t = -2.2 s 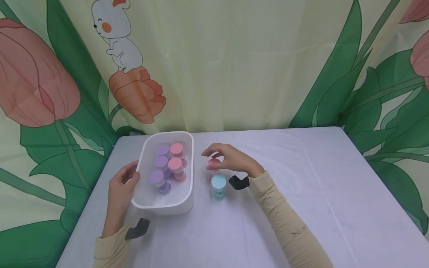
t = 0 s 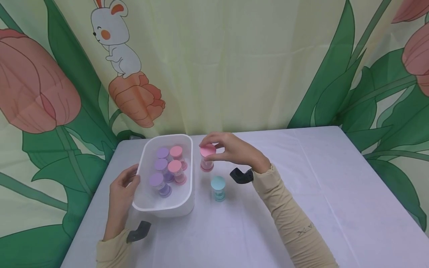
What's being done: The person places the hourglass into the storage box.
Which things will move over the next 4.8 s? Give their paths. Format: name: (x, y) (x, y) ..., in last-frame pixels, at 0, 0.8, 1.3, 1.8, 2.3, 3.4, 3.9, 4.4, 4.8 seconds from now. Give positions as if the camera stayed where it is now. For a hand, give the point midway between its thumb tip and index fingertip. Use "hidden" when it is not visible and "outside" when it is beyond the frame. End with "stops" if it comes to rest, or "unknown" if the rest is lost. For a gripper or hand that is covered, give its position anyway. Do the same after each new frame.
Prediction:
pink hourglass: (207, 157) (201, 153) (189, 151) (180, 159) (172, 165) (168, 176) (171, 179) (172, 180) (173, 182)
right hand: (205, 156) (198, 150) (187, 148) (176, 153) (167, 160) (163, 172) (166, 174) (169, 178) (169, 181)

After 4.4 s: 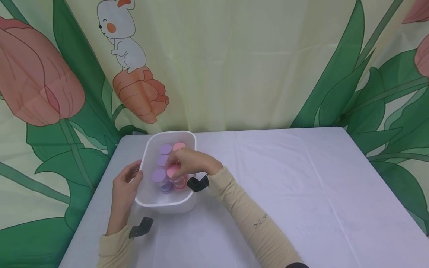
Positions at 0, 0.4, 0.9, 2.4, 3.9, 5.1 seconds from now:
teal hourglass: (223, 189) (223, 189) (223, 189) (223, 189) (222, 187) (209, 166)
right hand: (172, 175) (173, 179) (171, 176) (202, 172) (218, 187) (205, 165)

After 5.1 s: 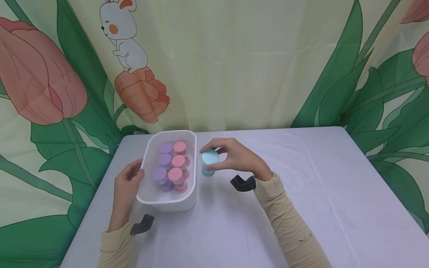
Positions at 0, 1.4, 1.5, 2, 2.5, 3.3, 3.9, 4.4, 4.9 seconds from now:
teal hourglass: (209, 163) (175, 162) (173, 164) (163, 172) (160, 178) (161, 184) (162, 188) (163, 190) (164, 193)
right hand: (205, 163) (168, 159) (166, 160) (156, 170) (153, 175) (153, 185) (156, 190) (157, 191) (156, 187)

